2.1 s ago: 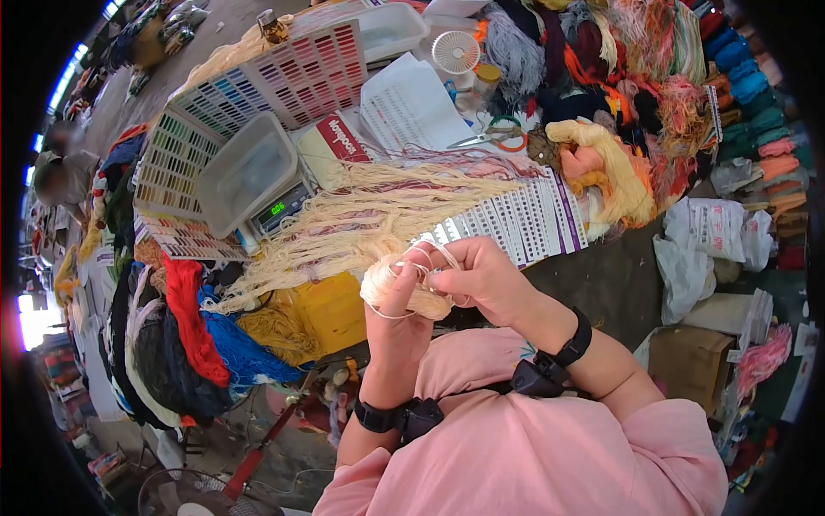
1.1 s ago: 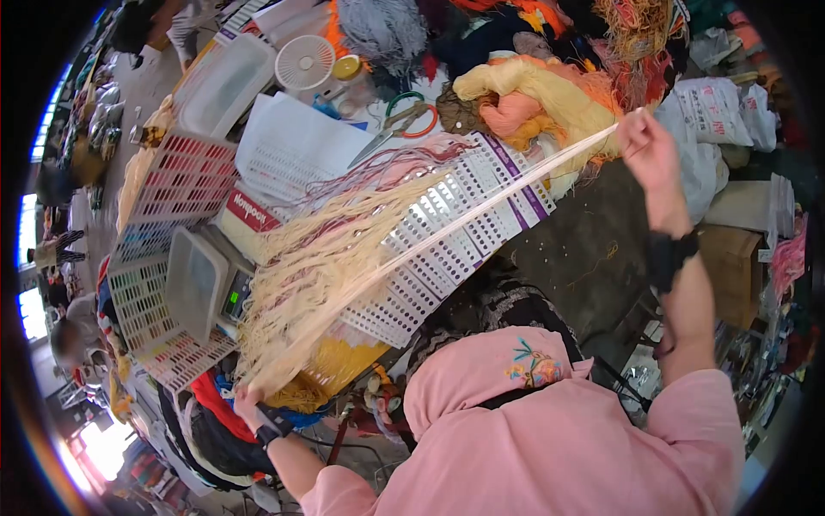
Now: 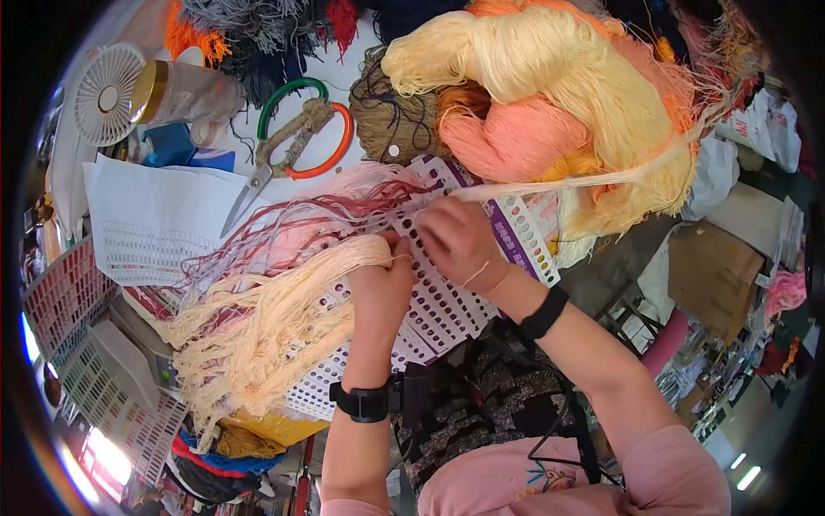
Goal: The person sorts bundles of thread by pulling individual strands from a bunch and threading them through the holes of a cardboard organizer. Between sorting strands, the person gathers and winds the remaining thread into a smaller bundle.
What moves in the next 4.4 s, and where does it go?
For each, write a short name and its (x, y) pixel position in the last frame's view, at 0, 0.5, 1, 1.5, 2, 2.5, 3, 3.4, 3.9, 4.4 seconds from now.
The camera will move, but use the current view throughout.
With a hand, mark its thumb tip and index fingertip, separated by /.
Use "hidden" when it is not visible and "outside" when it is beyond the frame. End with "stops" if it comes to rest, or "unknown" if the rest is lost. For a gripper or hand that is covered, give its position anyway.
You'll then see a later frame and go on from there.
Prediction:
cream thread bundle: (348, 258) (354, 247) (357, 254) (202, 350) outside outside outside stops
cream thread strands: (548, 184) (547, 188) (550, 191) (264, 273) hidden hidden hidden hidden hidden hidden
left hand: (406, 246)/(405, 242) (401, 234)/(403, 227) (411, 254)/(405, 232) (131, 375)/(132, 358) outside outside outside outside outside outside
right hand: (424, 240)/(423, 217) (424, 252)/(414, 218) (431, 236)/(420, 216) (413, 250)/(409, 220) (374, 475)/(373, 466) outside outside outside outside outside

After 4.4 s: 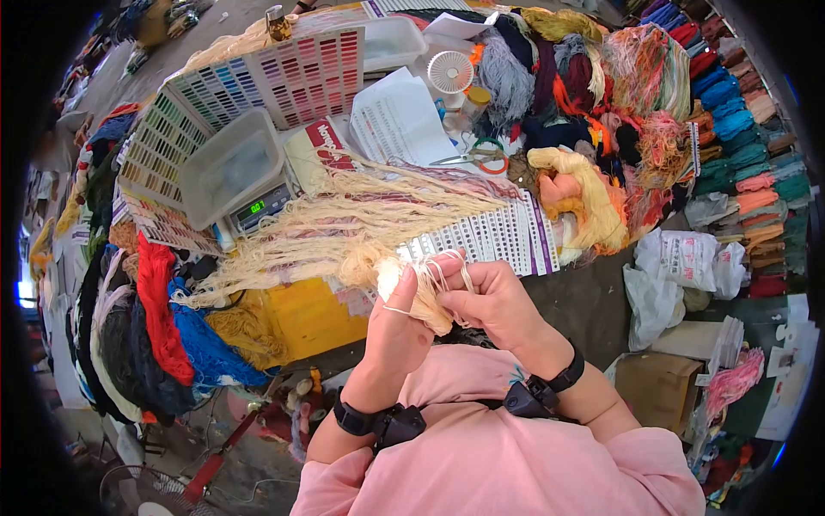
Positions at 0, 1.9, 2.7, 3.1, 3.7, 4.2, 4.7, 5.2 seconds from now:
cream thread bundle: (391, 276) (308, 282) (496, 203) (502, 197) (505, 192) (431, 187) (514, 191) (488, 229)
cream thread strands: (445, 264) (538, 229) (576, 215) (574, 214) (575, 213) (453, 186) hidden hidden
left hand: (401, 266)/(449, 258) (232, 289)/(234, 288) (517, 212)/(516, 214) (519, 205)/(519, 205) (522, 203)/(521, 202) (416, 149)/(413, 150) (522, 195)/(526, 202) (517, 235)/(519, 224)
right hand: (444, 298)/(439, 301) (645, 218)/(647, 224) (526, 208)/(530, 205) (524, 216)/(527, 201) (526, 212)/(527, 202) (521, 210)/(524, 198) (538, 212)/(537, 214) (534, 242)/(531, 245)

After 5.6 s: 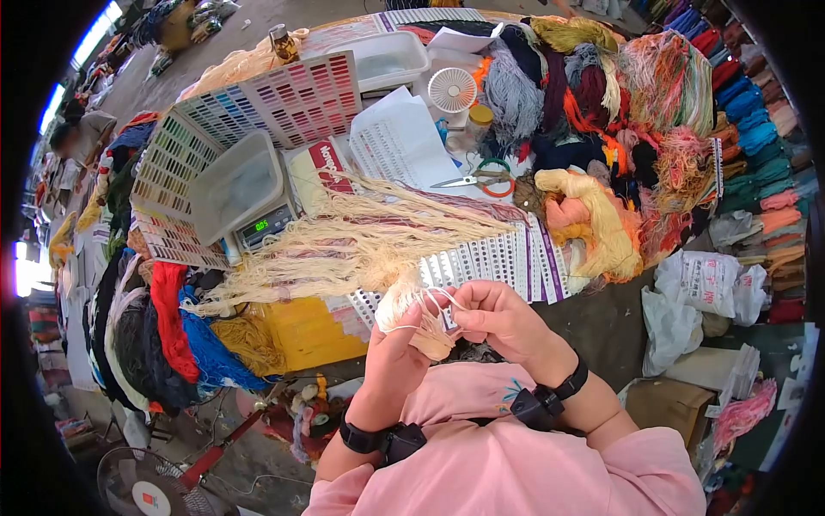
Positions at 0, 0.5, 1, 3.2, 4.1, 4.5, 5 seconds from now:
cream thread bundle: (400, 299) (374, 308) (373, 317) (427, 218) (514, 224) stops
cream thread strands: (443, 297) (421, 289) (421, 308) (627, 233) (590, 245) stops
left hand: (415, 309)/(430, 289) (391, 312)/(416, 295) (398, 326)/(418, 300) (442, 215)/(442, 214) (528, 234)/(528, 234) (527, 229)/(529, 230) (525, 229)/(524, 227)
right hand: (461, 307)/(455, 311) (437, 300)/(422, 298) (430, 323)/(419, 320) (601, 235)/(599, 234) (538, 232)/(541, 224) stops

